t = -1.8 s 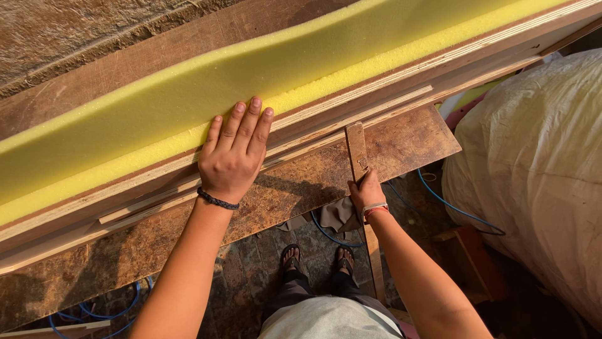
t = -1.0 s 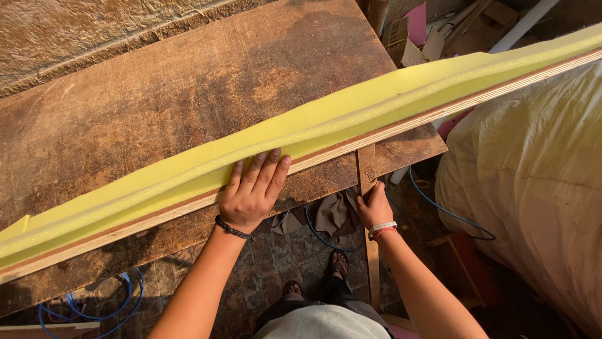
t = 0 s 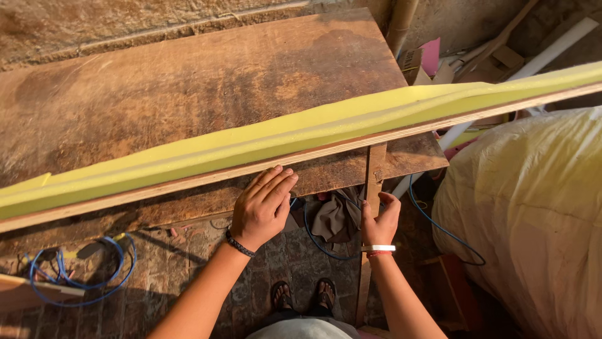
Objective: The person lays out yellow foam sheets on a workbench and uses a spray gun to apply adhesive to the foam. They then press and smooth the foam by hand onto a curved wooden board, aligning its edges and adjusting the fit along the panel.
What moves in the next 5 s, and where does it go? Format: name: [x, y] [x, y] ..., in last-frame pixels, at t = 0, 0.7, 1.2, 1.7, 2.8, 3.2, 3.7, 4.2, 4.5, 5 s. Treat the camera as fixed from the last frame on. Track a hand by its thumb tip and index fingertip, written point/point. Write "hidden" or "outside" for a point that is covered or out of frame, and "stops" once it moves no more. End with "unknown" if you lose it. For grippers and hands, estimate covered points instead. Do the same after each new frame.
wooden panel with yellow foam: [310, 141] [253, 148] [255, 147] [100, 180] [100, 175] [101, 175] [108, 178] [264, 151] [264, 147] [273, 144]
long wooden stick: [368, 231] [359, 229] [346, 237] [345, 249] [319, 246] [323, 248] [322, 246] [323, 257] stops
left hand: [287, 192]/[292, 174] [193, 186]/[137, 170] [208, 174]/[157, 157] [198, 183]/[172, 160] [196, 169]/[164, 148] [196, 173]/[168, 151] [192, 181]/[172, 158] [201, 176]/[181, 164] [198, 176]/[188, 164] [194, 173]/[190, 153]
right hand: [362, 201]/[379, 194] [348, 177]/[365, 175] [332, 190]/[348, 186] [325, 206]/[345, 189] [302, 214]/[324, 197] [307, 216]/[327, 200] [307, 223]/[329, 204] [304, 218]/[322, 207] [305, 215]/[322, 209] [305, 216]/[322, 204]

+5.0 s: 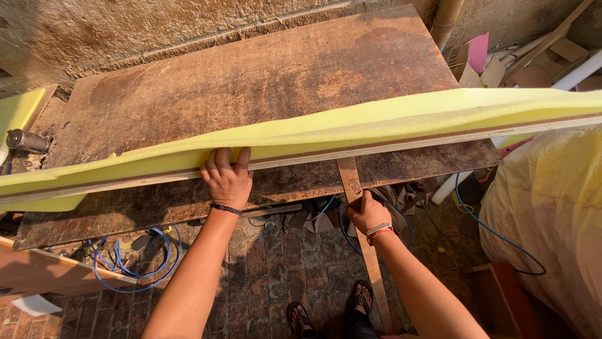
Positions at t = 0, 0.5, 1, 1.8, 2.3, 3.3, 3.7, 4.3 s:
wooden panel with yellow foam: [320, 137] [324, 135] [321, 124] [304, 113] [294, 107] [299, 107] [309, 105] [303, 96]
long wooden stick: [367, 247] [375, 241] [377, 232] [356, 220] [343, 212] [328, 185] [317, 162] [306, 143]
left hand: [246, 165]/[247, 145] [246, 168]/[246, 146] [227, 165]/[221, 136] [224, 144]/[220, 112] [218, 121]/[215, 87] [218, 123]/[210, 89] [217, 124]/[221, 88] [217, 117]/[228, 85]
right hand: [348, 209]/[364, 198] [356, 210]/[373, 202] [359, 204]/[377, 198] [349, 193]/[367, 188] [337, 187]/[355, 177] [325, 127]/[335, 136] [334, 136]/[348, 141] [340, 133]/[355, 136]

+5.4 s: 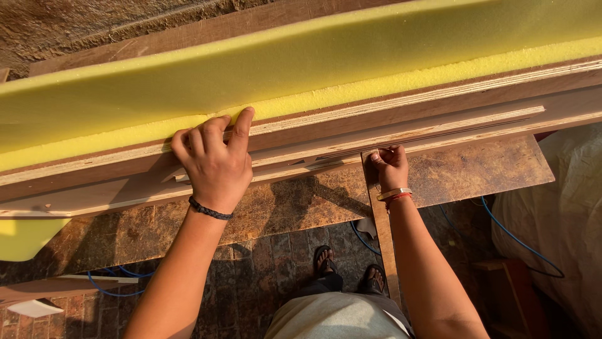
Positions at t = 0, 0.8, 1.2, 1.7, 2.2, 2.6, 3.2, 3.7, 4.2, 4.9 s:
wooden panel with yellow foam: [348, 108] [353, 115] outside stops
long wooden stick: [382, 226] [370, 217] stops
left hand: [228, 134]/[248, 104] [253, 153]/[233, 116] [274, 170]/[243, 142] [218, 253]/[226, 196] outside/[97, 294] outside outside [21, 171]/[12, 165] [43, 134]/[1, 122] [37, 135]/[6, 140]
right hand: [372, 149]/[383, 144] [382, 151]/[388, 147] [407, 160]/[412, 157] [274, 179]/[257, 186] [76, 267]/[97, 297] outside/[20, 318] outside outside [13, 211]/[21, 208] [29, 253]/[33, 251]

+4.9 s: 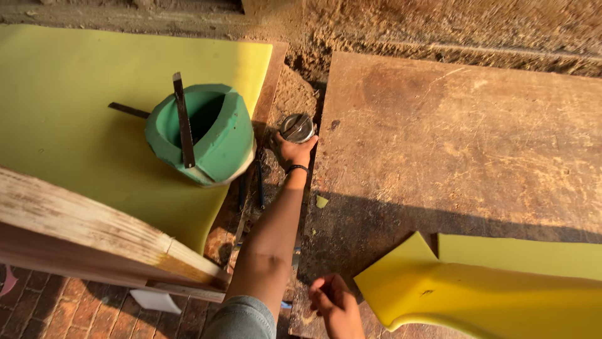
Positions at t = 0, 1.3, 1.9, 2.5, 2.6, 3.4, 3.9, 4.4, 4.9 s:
metal spray gun: [297, 131] [306, 74] outside hidden hidden hidden hidden hidden hidden
blue air hose: [286, 305] [286, 305] [294, 307] outside outside outside outside outside outside
left hand: [317, 135]/[275, 128] [325, 87]/[288, 83] [291, 285]/[223, 251] outside outside outside outside outside outside
right hand: [315, 290]/[316, 288] [295, 291]/[301, 286] [349, 328]/[348, 316] outside outside unknown

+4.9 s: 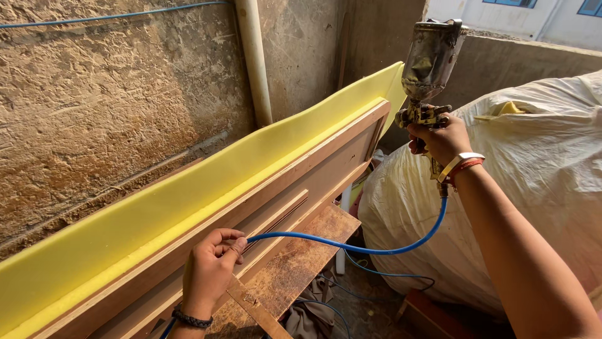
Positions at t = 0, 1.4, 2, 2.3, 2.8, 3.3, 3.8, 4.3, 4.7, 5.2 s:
metal spray gun: [426, 89] [438, 73] [390, 96] [387, 104] [351, 144] [365, 130] [374, 116] [293, 154] [266, 197] [250, 211]
blue air hose: [362, 250] [371, 229] [355, 269] [334, 273] [320, 328] [328, 311] [337, 289] [289, 336] outside outside
left hand: [243, 241]/[241, 238] [275, 233]/[268, 227] [229, 265]/[220, 248] [201, 288]/[191, 269] [154, 333]/[142, 310] [177, 318]/[166, 298] [199, 299]/[185, 281] outside outside outside
right hand: [410, 126]/[410, 123] [421, 103]/[421, 101] [382, 133]/[378, 122] [375, 145]/[373, 128] [343, 194]/[340, 177] [358, 177]/[356, 153] [368, 161]/[362, 146] [298, 201]/[296, 188] [268, 256]/[266, 239] [251, 276]/[246, 250]

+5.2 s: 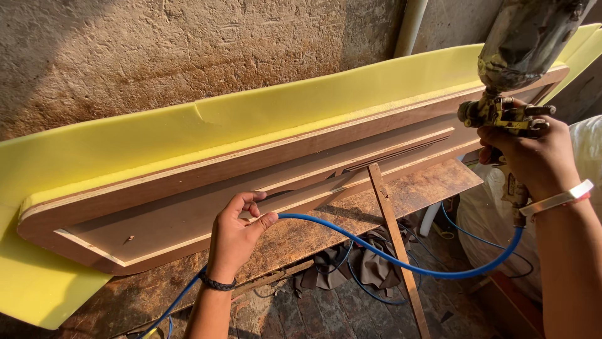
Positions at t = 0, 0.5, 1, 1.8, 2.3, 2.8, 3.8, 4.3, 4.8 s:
metal spray gun: [508, 80] [483, 82] [432, 100] [371, 134] [305, 128] [213, 144] [72, 184] [158, 184] [310, 153]
blue air hose: [386, 256] [371, 270] [310, 301] outside outside outside outside outside outside
left hand: [275, 215]/[265, 197] [257, 227]/[246, 207] [199, 245]/[188, 221] [110, 280]/[106, 254] [79, 279]/[67, 253] [15, 298]/outside outside [9, 303]/[21, 277] [124, 271]/[120, 249]
right hand: [481, 132]/[480, 115] [462, 135]/[463, 113] [413, 161]/[413, 138] [345, 197]/[350, 177] [289, 195]/[290, 173] [203, 213]/[207, 183] [79, 255]/[92, 239] [156, 251]/[167, 240] [291, 222]/[297, 193]

